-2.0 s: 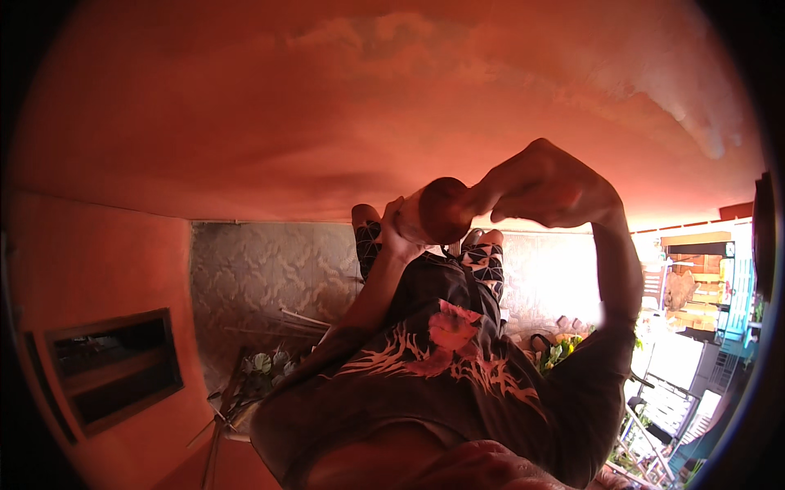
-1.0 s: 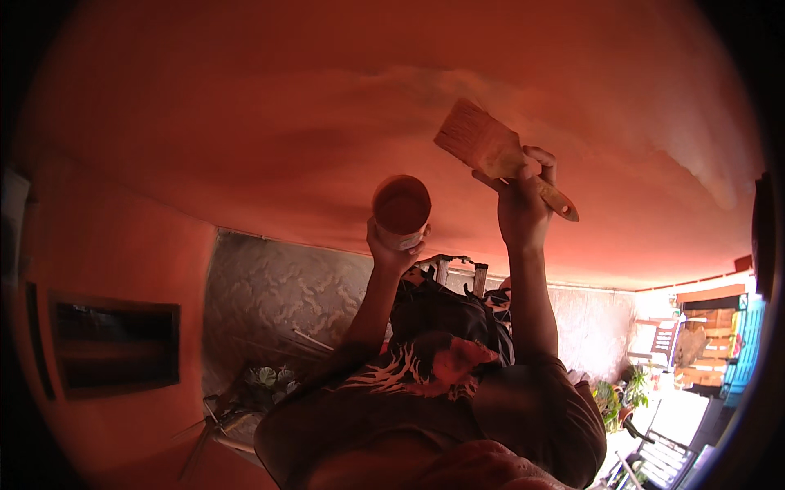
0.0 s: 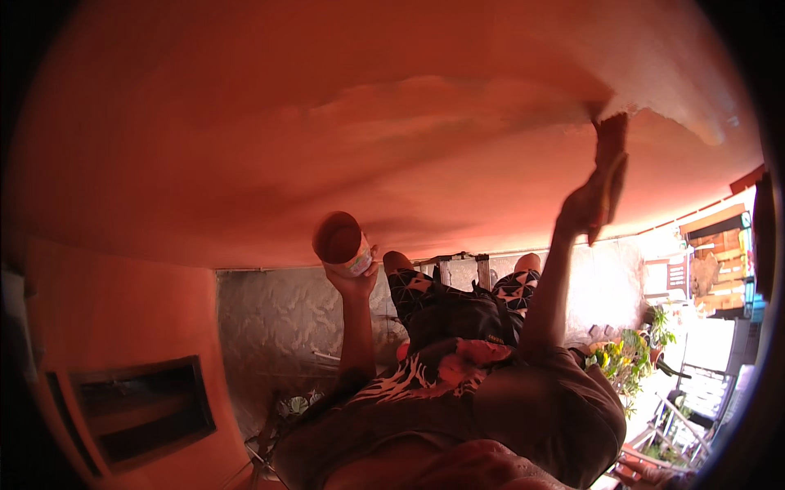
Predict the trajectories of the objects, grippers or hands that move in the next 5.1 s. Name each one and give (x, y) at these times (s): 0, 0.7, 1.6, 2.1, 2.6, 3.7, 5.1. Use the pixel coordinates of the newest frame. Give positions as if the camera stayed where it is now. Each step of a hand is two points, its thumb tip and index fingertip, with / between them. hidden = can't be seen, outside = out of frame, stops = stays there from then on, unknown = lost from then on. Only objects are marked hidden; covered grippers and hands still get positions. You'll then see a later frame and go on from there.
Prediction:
paint-stained cup: (342, 244) (327, 257) (329, 265) (324, 262) (329, 260) (358, 253) (456, 207)
wide wooden-handled paintbrush: (610, 169) (573, 154) (549, 127) (266, 166) (595, 149) (655, 162) (588, 151)
left hand: (322, 253)/(349, 232) (313, 271)/(335, 248) (312, 276)/(332, 252) (307, 272)/(328, 248) (315, 268)/(334, 247) (352, 256)/(383, 238) (469, 207)/(485, 210)
right hand: (579, 163)/(593, 152) (549, 148)/(553, 128) (490, 140)/(514, 102) (264, 199)/(245, 152) (575, 151)/(592, 130) (654, 166)/(658, 143) (586, 164)/(595, 135)

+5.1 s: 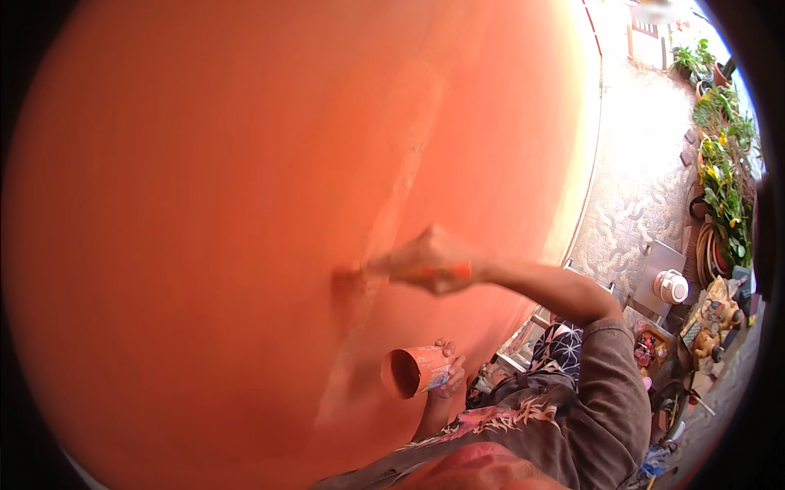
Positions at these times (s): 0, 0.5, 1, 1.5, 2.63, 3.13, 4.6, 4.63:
paint-stained cup: (415, 371) (414, 368) (413, 370) (412, 379) (382, 417) (400, 433) (412, 463) (412, 465)
wide wooden-handled paintbrush: (390, 266) (483, 24) (469, 62) (339, 306) (312, 224) (288, 383) (275, 458) (276, 454)
left hand: (429, 353)/(439, 344) (430, 347)/(442, 339) (431, 351)/(445, 343) (427, 379)/(441, 370) (382, 417)/(387, 397) (395, 435)/(396, 415) (409, 463)/(407, 443) (409, 464)/(408, 444)
right hand: (409, 270)/(373, 250) (464, 35)/(447, 17) (463, 63)/(453, 61) (349, 300)/(316, 284) (300, 250)/(289, 226) (292, 388)/(277, 380) (283, 455)/(257, 451) (280, 454)/(253, 449)

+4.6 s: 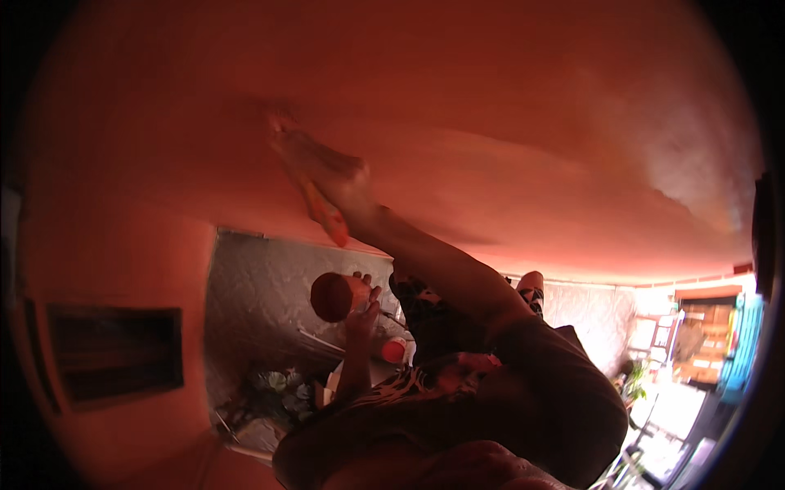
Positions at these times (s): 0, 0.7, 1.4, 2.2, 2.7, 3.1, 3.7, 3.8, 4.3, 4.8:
paint-stained cup: (339, 296) (359, 265) (356, 270) (390, 268) (434, 268) (437, 273) (429, 281) (428, 281) (429, 279) (444, 269)
wide wooden-handled paintbrush: (305, 180) (647, 240) (610, 225) (528, 235) (505, 263) (496, 278) (457, 274) (454, 274) (451, 272) (471, 259)
left hand: (338, 293)/(357, 275) (368, 256)/(389, 249) (369, 258)/(391, 256) (385, 263)/(418, 256) (403, 249)/(440, 242) (405, 248)/(438, 240) (403, 255)/(432, 248) (403, 255)/(431, 248) (404, 255)/(430, 245) (406, 254)/(441, 244)
right hand: (301, 181)/(284, 142) (629, 229)/(640, 221) (606, 229)/(603, 224) (545, 244)/(529, 206) (524, 265)/(520, 244) (492, 283)/(485, 268) (435, 288)/(440, 275) (433, 287)/(438, 274) (431, 288)/(436, 273) (460, 269)/(459, 256)

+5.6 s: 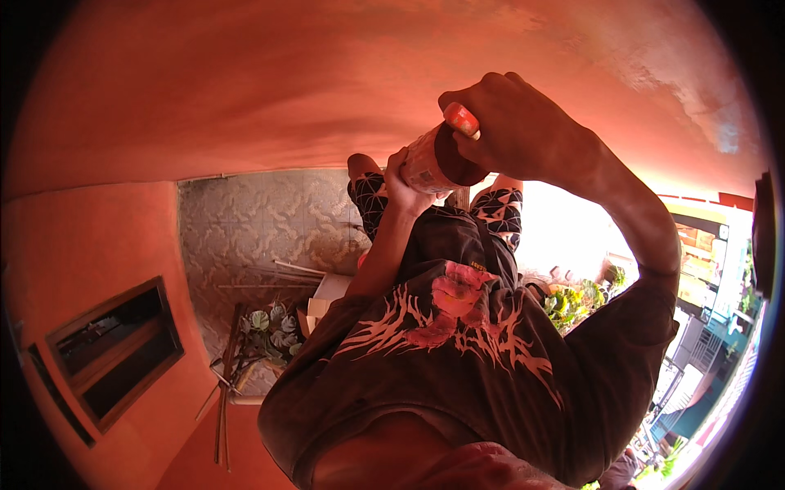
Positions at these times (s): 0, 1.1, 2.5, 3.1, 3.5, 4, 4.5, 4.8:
paint-stained cup: (437, 160) (443, 166) (400, 137) (351, 141) (318, 152) (262, 190) (271, 162) (279, 161)
wide wooden-handled paintbrush: (461, 122) (484, 148) (468, 102) (421, 75) (412, 59) (249, 100) (423, 70) (595, 117)
left hand: (395, 147)/(433, 135) (399, 142)/(436, 135) (354, 131)/(384, 121) (315, 149)/(346, 128) (290, 163)/(320, 136) (250, 206)/(268, 173) (255, 175)/(281, 146) (260, 172)/(284, 144)
right hand: (466, 132)/(467, 126) (509, 166)/(498, 154) (503, 102)/(487, 92) (462, 74)/(425, 68) (448, 59)/(422, 44) (245, 102)/(233, 66) (395, 79)/(404, 51) (584, 95)/(608, 90)

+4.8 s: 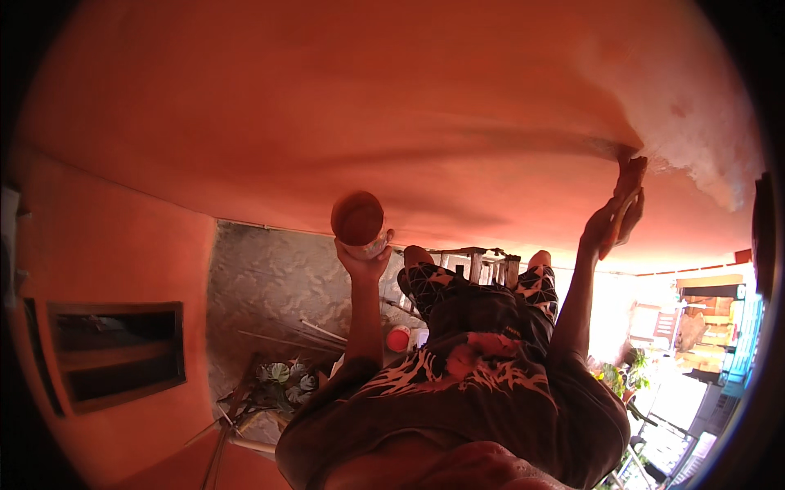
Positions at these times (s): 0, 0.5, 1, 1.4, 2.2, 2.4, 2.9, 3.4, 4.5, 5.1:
paint-stained cup: (359, 224) (314, 263) (325, 258) (329, 252) (330, 252) (333, 255) (345, 250) (338, 239) (416, 229) (465, 218)
wide wooden-handled paintbrush: (624, 203) (292, 140) (610, 196) (370, 131) (495, 146) (319, 121) (595, 166) (408, 161) (559, 175) (650, 205)
left hand: (340, 230)/(366, 210) (304, 274)/(319, 249) (310, 269)/(329, 245) (312, 262)/(332, 238) (311, 260)/(332, 237) (314, 264)/(334, 240) (325, 255)/(347, 236) (327, 244)/(352, 225) (417, 226)/(447, 217) (474, 214)/(494, 217)
right hand: (616, 186)/(635, 179) (286, 150)/(278, 123) (620, 176)/(623, 153) (352, 147)/(359, 117) (483, 147)/(490, 133) (315, 132)/(322, 118) (590, 160)/(609, 150) (386, 170)/(384, 140) (550, 174)/(566, 154) (647, 208)/(654, 198)

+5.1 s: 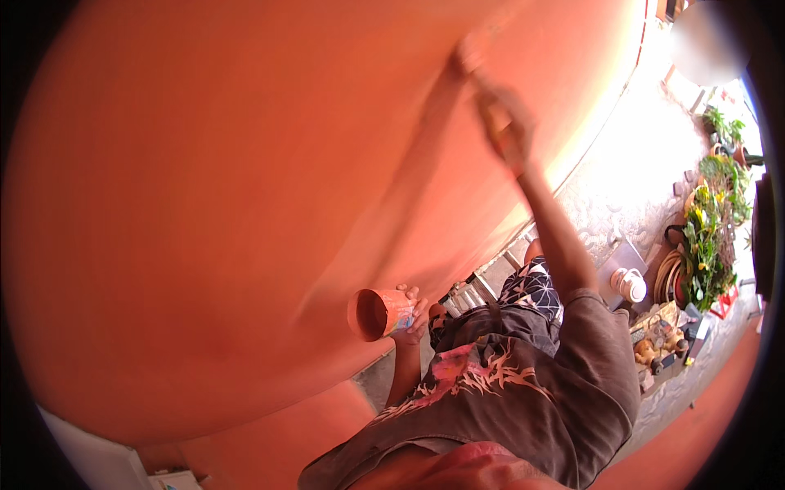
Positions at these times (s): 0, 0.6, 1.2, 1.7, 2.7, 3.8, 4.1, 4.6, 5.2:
paint-stained cup: (380, 314) (383, 318) (386, 309) (396, 291) (409, 277) (397, 332) (398, 335) hidden hidden
wide wooden-handled paintbrush: (488, 102) (563, 48) (495, 95) (470, 131) (561, 17) (424, 174) (531, 40) (422, 156) (411, 221)
left hand: (388, 300)/(400, 288) (388, 310)/(404, 295) (396, 287)/(415, 276) (407, 275)/(424, 267) (418, 260)/(436, 253) (401, 319)/(416, 305) (401, 320)/(416, 307) unknown
right hand: (490, 109)/(482, 90) (561, 51)/(556, 31) (486, 98)/(482, 85) (469, 135)/(456, 128) (561, 14)/(561, 14) (427, 175)/(415, 165) (522, 41)/(518, 30) (437, 164)/(428, 140) (422, 207)/(406, 196)

